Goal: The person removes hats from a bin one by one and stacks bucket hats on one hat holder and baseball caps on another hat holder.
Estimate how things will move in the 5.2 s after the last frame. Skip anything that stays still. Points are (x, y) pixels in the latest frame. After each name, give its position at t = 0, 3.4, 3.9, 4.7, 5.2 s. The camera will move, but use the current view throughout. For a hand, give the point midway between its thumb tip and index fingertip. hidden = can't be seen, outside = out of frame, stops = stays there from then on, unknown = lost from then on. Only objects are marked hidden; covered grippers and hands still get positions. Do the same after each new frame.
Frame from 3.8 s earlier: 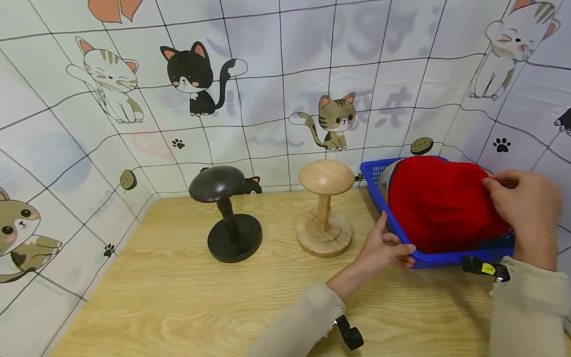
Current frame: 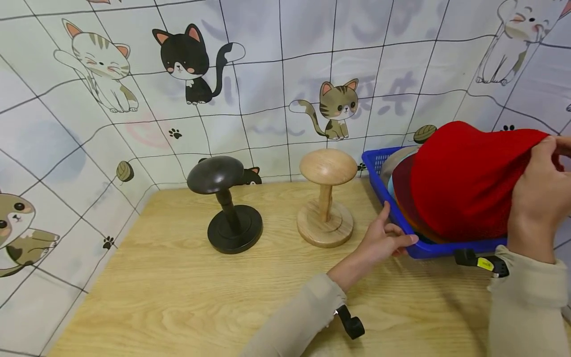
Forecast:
red bucket hat: hidden (476, 177) (430, 167) (354, 160) (335, 164)
left hand: (407, 218) (402, 188) (363, 176) (304, 168) (287, 166)

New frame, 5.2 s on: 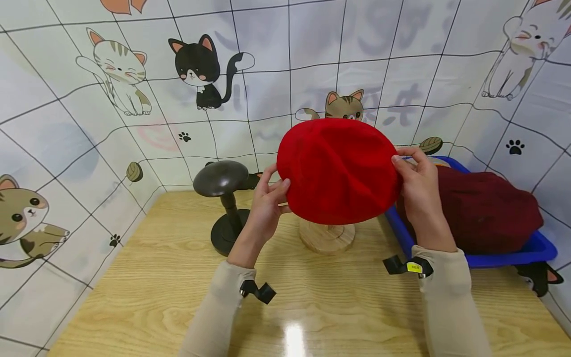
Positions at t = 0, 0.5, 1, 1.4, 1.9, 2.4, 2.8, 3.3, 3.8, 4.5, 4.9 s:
red bucket hat: (338, 171) (334, 175) (331, 176) (331, 176) (330, 178) (332, 182) (332, 185) (331, 190) (329, 195) (329, 199) (330, 201)
left hand: (292, 171) (289, 175) (289, 177) (289, 179) (288, 182) (286, 180) (291, 183) (292, 185) (291, 190) stops
right hand: (398, 152) (392, 159) (384, 163) (384, 167) (384, 169) (380, 168) (378, 172) (374, 181) (368, 186) (367, 189) (366, 192)

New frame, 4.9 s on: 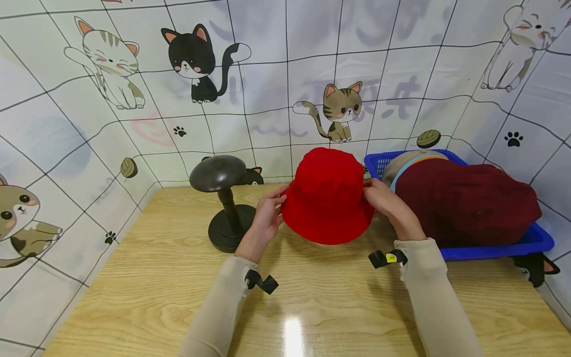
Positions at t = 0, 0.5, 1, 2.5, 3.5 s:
left hand: (291, 189) (289, 191) (287, 190) (392, 226) (408, 224)
right hand: (364, 186) (365, 190) (371, 184) (514, 160) (512, 177)

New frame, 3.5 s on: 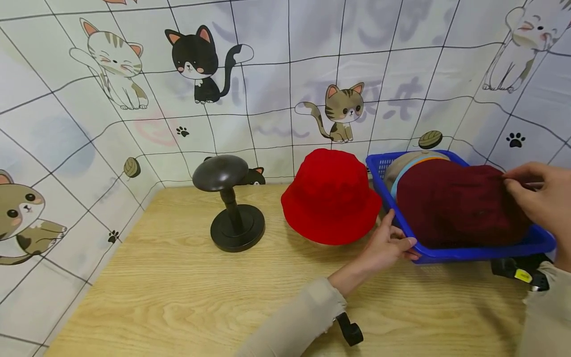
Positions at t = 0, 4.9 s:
maroon bucket hat: (464, 203) (475, 189)
left hand: (409, 224) (394, 198)
right hand: (513, 178) (535, 164)

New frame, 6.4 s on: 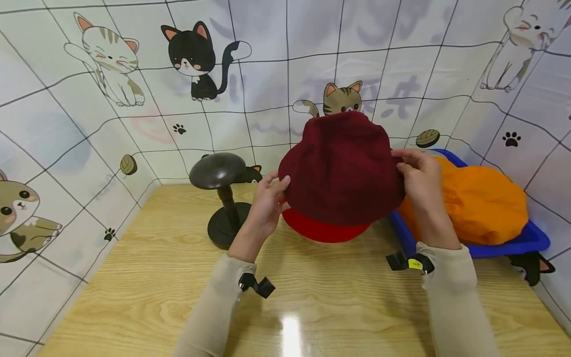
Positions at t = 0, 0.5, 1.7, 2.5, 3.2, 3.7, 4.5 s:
maroon bucket hat: (342, 170) (337, 172) (333, 177) (331, 181) (330, 185) stops
left hand: (293, 176) (291, 178) (290, 181) (291, 183) (290, 185) (290, 187) (290, 195)
right hand: (399, 157) (387, 166) (379, 177) (376, 183) (377, 184) (377, 189) (383, 191)

